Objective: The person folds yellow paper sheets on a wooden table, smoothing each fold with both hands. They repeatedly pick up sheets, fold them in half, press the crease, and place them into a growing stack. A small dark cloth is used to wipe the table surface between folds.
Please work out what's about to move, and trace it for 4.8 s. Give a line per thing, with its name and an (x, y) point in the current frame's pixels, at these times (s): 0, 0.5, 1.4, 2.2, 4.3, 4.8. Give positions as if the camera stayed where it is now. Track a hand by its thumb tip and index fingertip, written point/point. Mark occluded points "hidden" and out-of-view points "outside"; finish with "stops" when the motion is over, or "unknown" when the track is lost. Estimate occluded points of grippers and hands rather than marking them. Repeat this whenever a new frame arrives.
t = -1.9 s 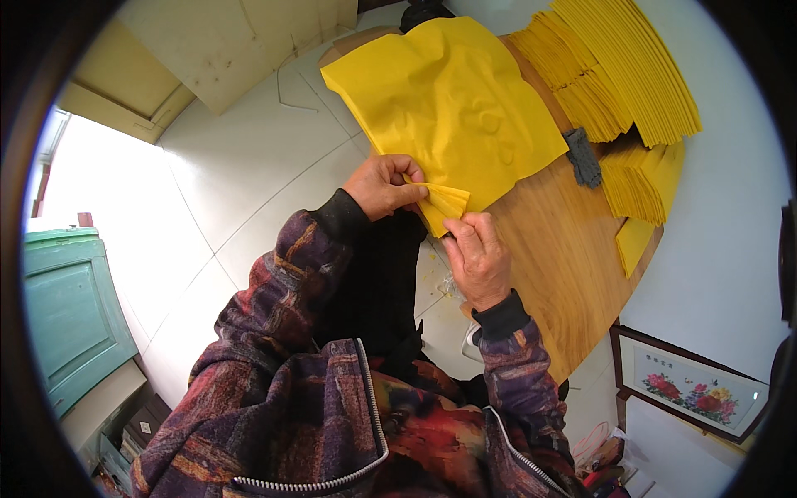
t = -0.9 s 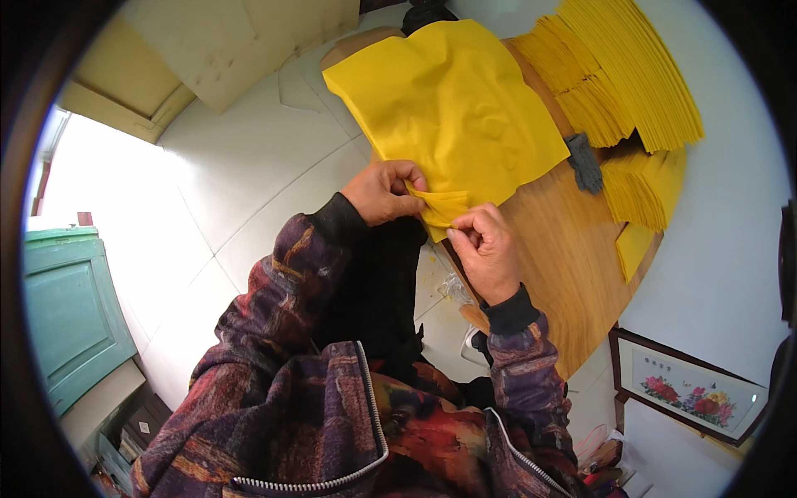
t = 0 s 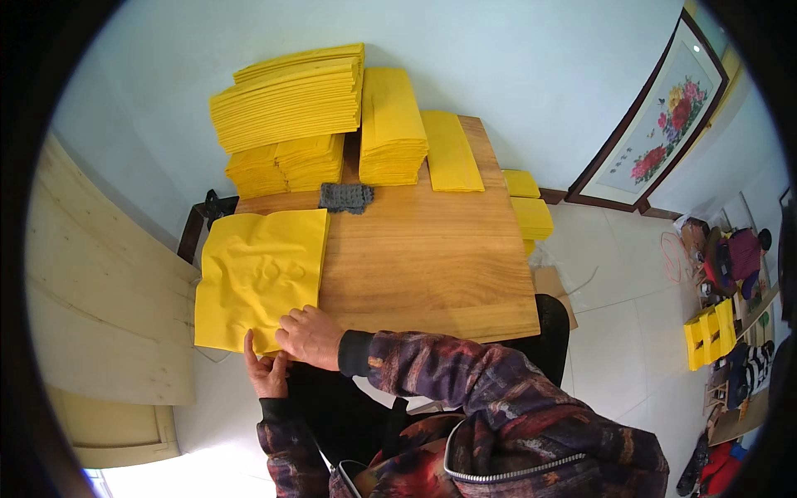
yellow paper sheet: (264, 274) (354, 278) (437, 278) stops
left hand: (281, 353)/(250, 332) (279, 348)/(239, 333) (431, 348)/(444, 313) (434, 350)/(448, 313) (428, 285)/(416, 256) (424, 313)/(421, 273)
right hand: (290, 344)/(292, 339) (443, 313)/(441, 313) (498, 343)/(496, 327) (463, 255)/(471, 225) (436, 306)/(440, 274) (489, 322)/(495, 288)

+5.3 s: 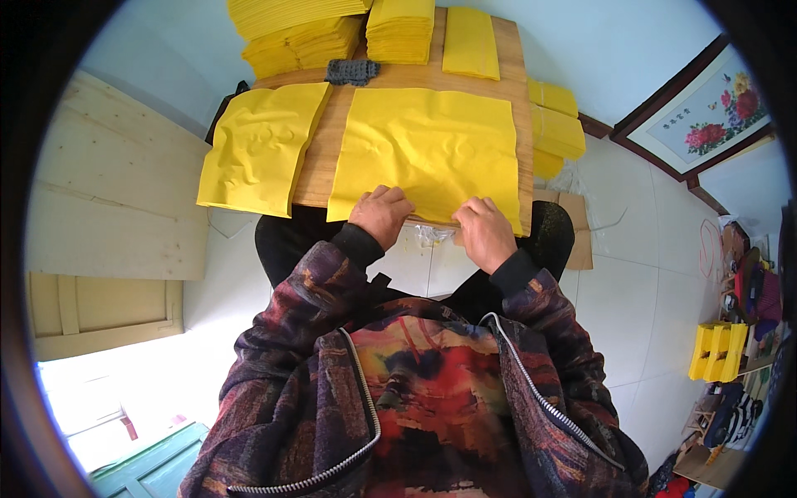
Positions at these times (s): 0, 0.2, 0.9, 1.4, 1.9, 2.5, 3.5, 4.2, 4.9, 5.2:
yellow paper sheet: (427, 152) (428, 145) (425, 151) (419, 151) (415, 154) (423, 160) (430, 172) (420, 173) (417, 197) (416, 178)
left hand: (402, 215)/(410, 211) (399, 208)/(402, 197) (430, 222)/(423, 200) (425, 219)/(417, 195) (421, 222)/(416, 198) (417, 227)/(424, 205) (414, 215)/(424, 191) (412, 210)/(418, 191) (407, 221)/(409, 197) (416, 194)/(430, 166)
right hand: (463, 224)/(458, 220) (461, 214)/(459, 211) (431, 223)/(439, 201) (432, 218)/(437, 197) (436, 215)/(436, 194) (434, 222)/(438, 201) (431, 223)/(432, 205) (437, 213)/(445, 182) (442, 223)/(445, 205) (441, 219)/(436, 192)

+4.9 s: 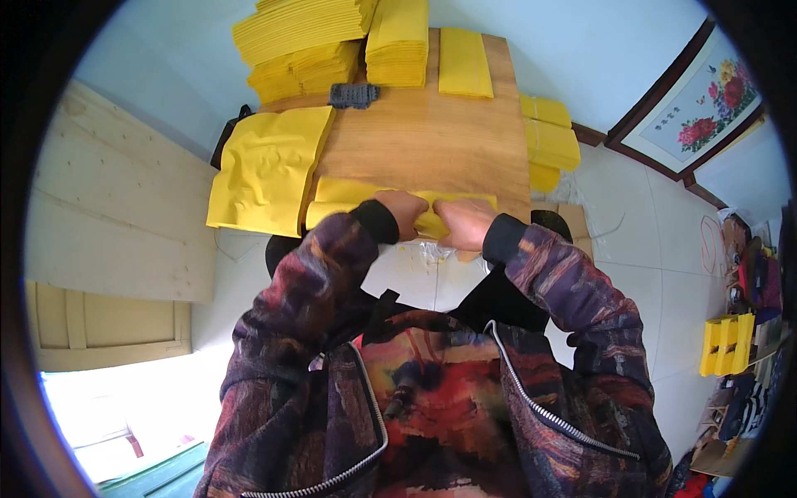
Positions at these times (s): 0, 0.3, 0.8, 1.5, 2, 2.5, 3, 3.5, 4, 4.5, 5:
yellow paper sheet: (421, 214) (418, 197) (417, 214) (407, 214) (405, 208) (411, 188) (386, 191) (353, 200) (374, 205) (393, 206) (401, 209)
left hand: (413, 238)/(414, 215) (420, 211)/(432, 183) (413, 228)/(420, 208) (404, 226)/(406, 211) (403, 212)/(409, 207) (400, 183)/(404, 174) (388, 175)/(410, 180) (311, 190)/(350, 187) (352, 181)/(381, 179) (379, 173)/(391, 178) (378, 172)/(394, 180)
right hand: (446, 238)/(448, 221) (445, 234)/(439, 208) (445, 241)/(441, 214) (431, 259)/(433, 245) (431, 258)/(429, 240) (426, 248)/(427, 239) (412, 263)/(411, 255) (422, 271)/(418, 241) (421, 284)/(416, 264) (418, 229)/(421, 226) (420, 240)/(427, 231)

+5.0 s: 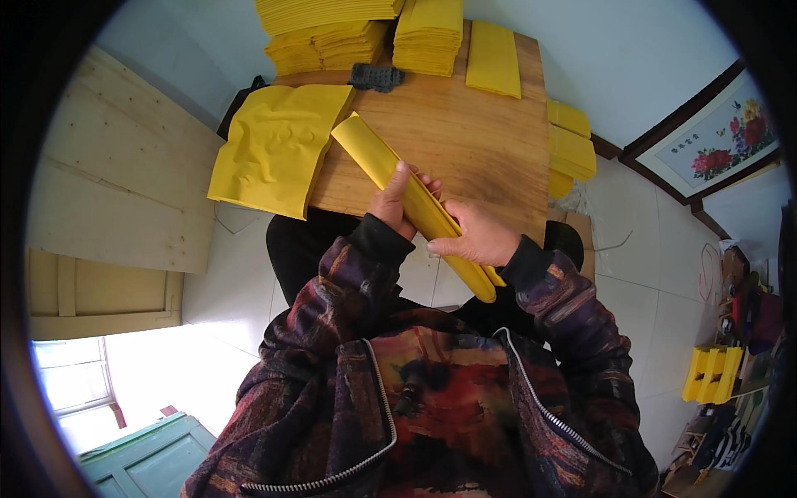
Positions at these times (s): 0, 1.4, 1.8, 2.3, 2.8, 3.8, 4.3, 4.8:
yellow paper sheet: (417, 203) (457, 154) (450, 151) (452, 154) (446, 159) (461, 158) (455, 154) (453, 157)
left hand: (398, 162)/(412, 171) (424, 259)/(423, 248) (441, 254)/(450, 233) (451, 265)/(469, 228) (438, 257)/(460, 232) (425, 257)/(445, 226) (430, 255)/(453, 222) (422, 267)/(446, 226)
right hand: (434, 237)/(440, 228) (482, 118)/(482, 118) (478, 98)/(473, 97) (473, 92)/(471, 89) (474, 91)/(471, 89) (430, 213)/(436, 190) (490, 248)/(518, 207) (484, 258)/(486, 216)

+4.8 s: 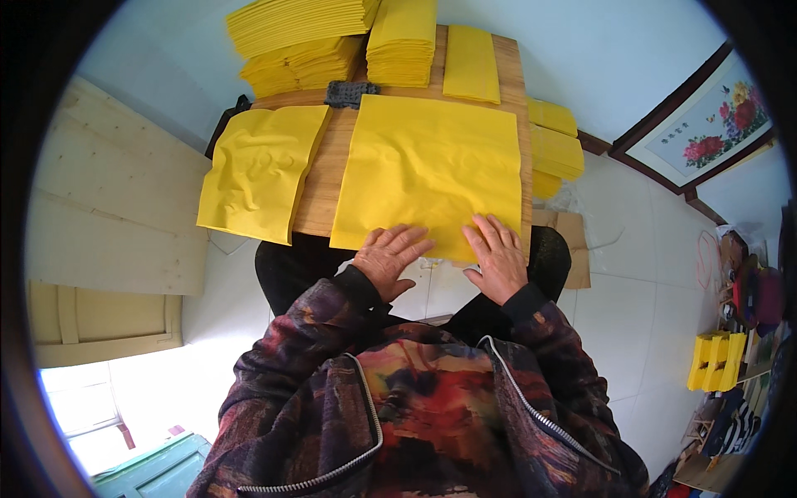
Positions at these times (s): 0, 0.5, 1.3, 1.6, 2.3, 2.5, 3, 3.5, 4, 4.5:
yellow paper sheet: (431, 172) (435, 181) (435, 186) (436, 186) (431, 190) (430, 191) (433, 198) (433, 183) stops
left hand: (408, 284)/(428, 242) (405, 242)/(422, 207) (382, 237)/(392, 198) (384, 233)/(392, 193) (329, 250)/(360, 215) (328, 233)/(358, 212) (336, 244)/(352, 226) (340, 202)/(344, 204) (343, 184)/(348, 189) (354, 188)/(342, 191)
right hand: (469, 271)/(468, 229) (469, 284)/(469, 243) (470, 213)/(494, 179) (499, 224)/(519, 191) (514, 281)/(503, 234) (515, 266)/(505, 232) (516, 263)/(506, 242) (516, 232)/(521, 234) (514, 212)/(520, 221) (512, 211)/(520, 221)

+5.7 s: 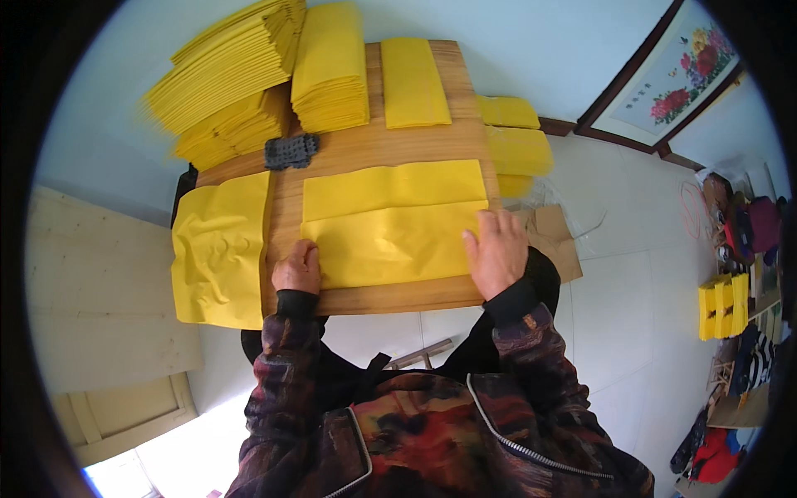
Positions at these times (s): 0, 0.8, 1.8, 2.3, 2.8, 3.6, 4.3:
left hand: (314, 248)/(312, 247) (314, 250)/(310, 246) (305, 250)/(302, 246) (305, 249)/(304, 246) (306, 249)/(304, 247) (413, 244)/(397, 211) unknown
right hand: (464, 234)/(480, 218) (419, 267)/(421, 225) unknown

